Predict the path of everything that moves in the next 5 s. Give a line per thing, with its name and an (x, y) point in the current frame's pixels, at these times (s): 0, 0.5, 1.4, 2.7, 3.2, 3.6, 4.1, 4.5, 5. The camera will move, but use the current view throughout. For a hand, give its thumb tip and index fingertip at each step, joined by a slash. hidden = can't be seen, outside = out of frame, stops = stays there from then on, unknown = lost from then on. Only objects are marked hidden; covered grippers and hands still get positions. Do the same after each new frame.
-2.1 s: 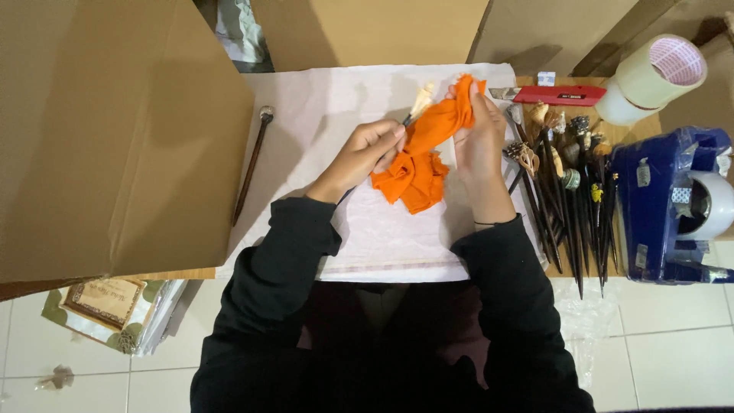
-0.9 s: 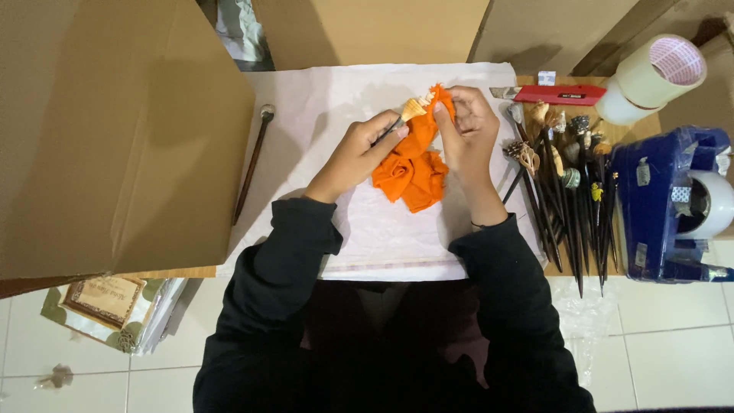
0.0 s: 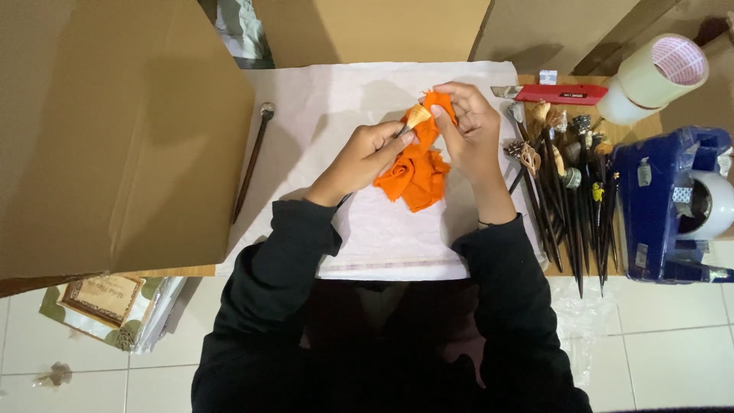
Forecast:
left hand: (407, 138)/(413, 151) (405, 132)/(415, 148) (401, 125)/(416, 145) (402, 124)/(416, 144) (403, 128)/(417, 147) (399, 121)/(408, 145) (395, 114)/(408, 126) (402, 121)/(413, 143) (407, 130)/(414, 153)
right hand: (434, 105)/(437, 89) (434, 110)/(433, 99) (437, 108)/(440, 93) (437, 97)/(443, 84) (433, 107)/(441, 97) (427, 108)/(431, 96) (432, 105)/(431, 100) (418, 110)/(422, 102) (425, 107)/(433, 117)

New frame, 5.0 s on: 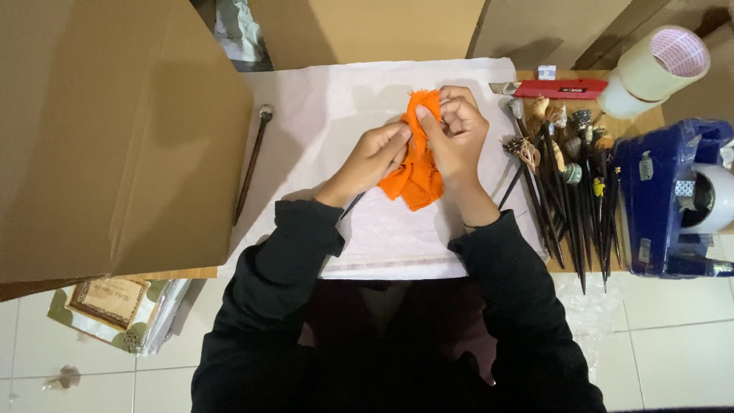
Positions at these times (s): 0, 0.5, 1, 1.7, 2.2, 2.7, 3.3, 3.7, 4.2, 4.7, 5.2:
black hair stick with cream seashell top: (387, 159) (382, 154) (383, 159) (387, 161) (384, 157) (383, 156) (386, 159) (388, 152) (386, 140) (390, 150) (397, 156)
left hand: (405, 129)/(413, 153) (395, 119)/(401, 147) (405, 126)/(405, 153) (404, 124)/(409, 151) (398, 123)/(403, 149) (399, 120)/(409, 149) (399, 121)/(406, 152) (406, 127)/(409, 145) (405, 126)/(407, 126) (402, 129)/(417, 128) (408, 130)/(422, 128)
right hand: (423, 107)/(431, 116) (430, 104)/(443, 83) (420, 108)/(423, 78) (425, 109)/(435, 108) (420, 112)/(432, 113) (421, 108)/(416, 94) (417, 115)/(427, 112) (418, 115)/(427, 111) (434, 109)/(441, 106) (428, 109)/(435, 100) (423, 109)/(430, 109)

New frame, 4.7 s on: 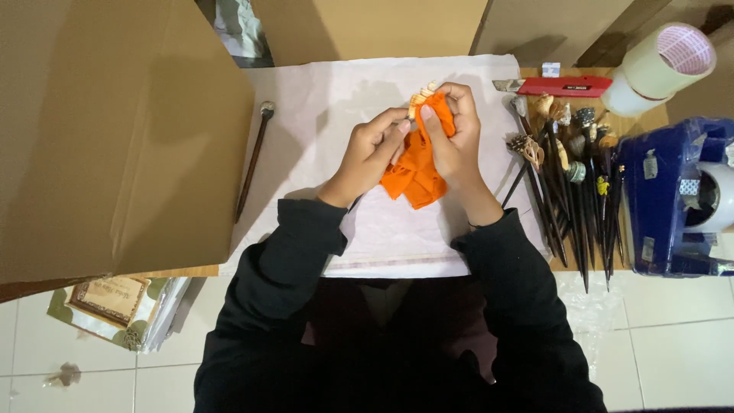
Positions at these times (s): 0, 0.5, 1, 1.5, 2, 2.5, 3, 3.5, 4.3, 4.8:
black hair stick with cream seashell top: (391, 146) (399, 152) (398, 149) (404, 148) (405, 152) (399, 145) (404, 147) (405, 148) (400, 145) (388, 136)
left hand: (404, 125)/(419, 124) (410, 126)/(423, 124) (417, 133)/(414, 126) (418, 138)/(417, 135) (419, 137)/(419, 137) (410, 127)/(418, 130) (417, 135)/(421, 133) (418, 137)/(421, 135) (413, 130)/(420, 127) (404, 123)/(410, 120)
right hand: (430, 105)/(437, 96) (425, 105)/(432, 105) (425, 103)/(442, 95) (429, 103)/(426, 96) (434, 106)/(427, 99) (460, 108)/(462, 101) (434, 110)/(435, 103) (439, 110)/(432, 103) (438, 109)/(442, 92) (437, 105)/(433, 102)

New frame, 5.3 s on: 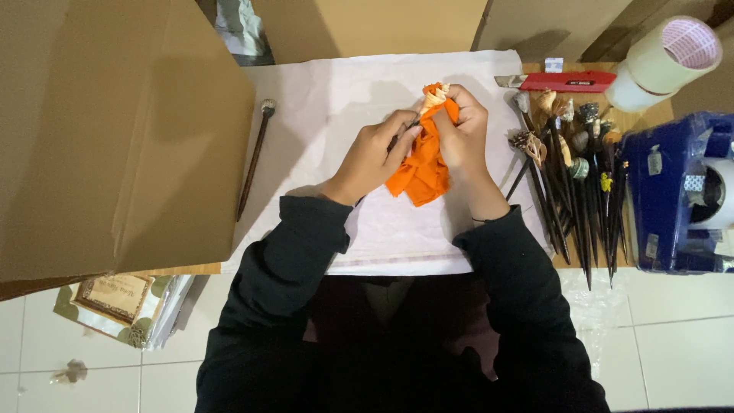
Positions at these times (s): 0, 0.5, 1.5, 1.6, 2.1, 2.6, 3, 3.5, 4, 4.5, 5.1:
black hair stick with cream seashell top: (396, 140) (396, 142) (397, 142) (395, 142) (384, 128) (395, 140) (396, 143) (394, 141) (394, 138) stops
left hand: (414, 129)/(419, 127) (414, 130)/(421, 128) (414, 129)/(416, 130) (412, 126)/(414, 129) (391, 106)/(408, 109) (408, 123)/(417, 128) (410, 123)/(423, 124) (409, 122)/(421, 121) (409, 122)/(420, 114) (408, 120)/(421, 119) (410, 120)/(416, 121)
right hand: (429, 100)/(426, 97) (431, 99)/(428, 93) (429, 101)/(440, 86) (424, 105)/(438, 86) (444, 111)/(452, 96) (430, 110)/(450, 88) (436, 117)/(425, 89) (429, 112)/(425, 84) (452, 93)/(449, 80) (443, 95)/(449, 95) (439, 97)/(426, 104)

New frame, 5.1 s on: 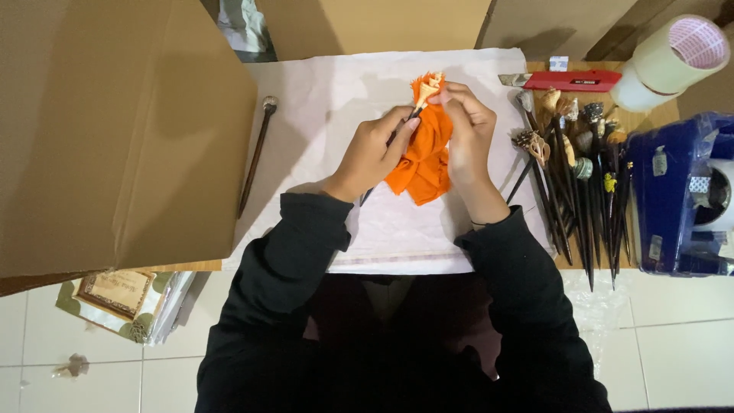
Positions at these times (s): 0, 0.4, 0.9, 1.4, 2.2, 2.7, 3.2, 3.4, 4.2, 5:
left hand: (412, 120)/(419, 120) (412, 122)/(418, 118) (407, 119)/(417, 118) (410, 119)/(420, 117) (409, 124)/(412, 128) (416, 131)/(424, 126) (419, 134)/(425, 126) (417, 130)/(424, 126) stops
right hand: (442, 96)/(428, 104) (437, 99)/(427, 104) (416, 116)/(427, 111) (422, 109)/(427, 102) (431, 101)/(438, 82) (437, 101)/(431, 97) (443, 104)/(452, 93) (443, 100)/(455, 87) (433, 98)/(453, 86) (431, 103)/(434, 79)

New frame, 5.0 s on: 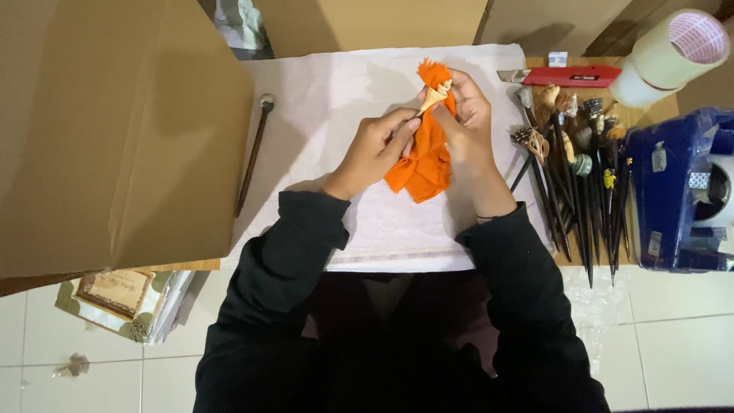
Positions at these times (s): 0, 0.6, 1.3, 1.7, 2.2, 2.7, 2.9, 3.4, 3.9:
left hand: (414, 124)/(423, 124) (415, 124)/(420, 124) (416, 125)/(416, 129) (414, 123)/(417, 125) (413, 123)/(418, 124) (411, 118)/(412, 118) (412, 123)/(414, 120) (412, 123)/(409, 126) (411, 123)/(406, 127)
right hand: (430, 100)/(433, 76) (434, 101)/(443, 80) (438, 98)/(443, 82) (433, 98)/(443, 81) (472, 85)/(478, 73) (435, 95)/(446, 86) (422, 101)/(448, 76) (423, 99)/(438, 76) (425, 100)/(432, 73)

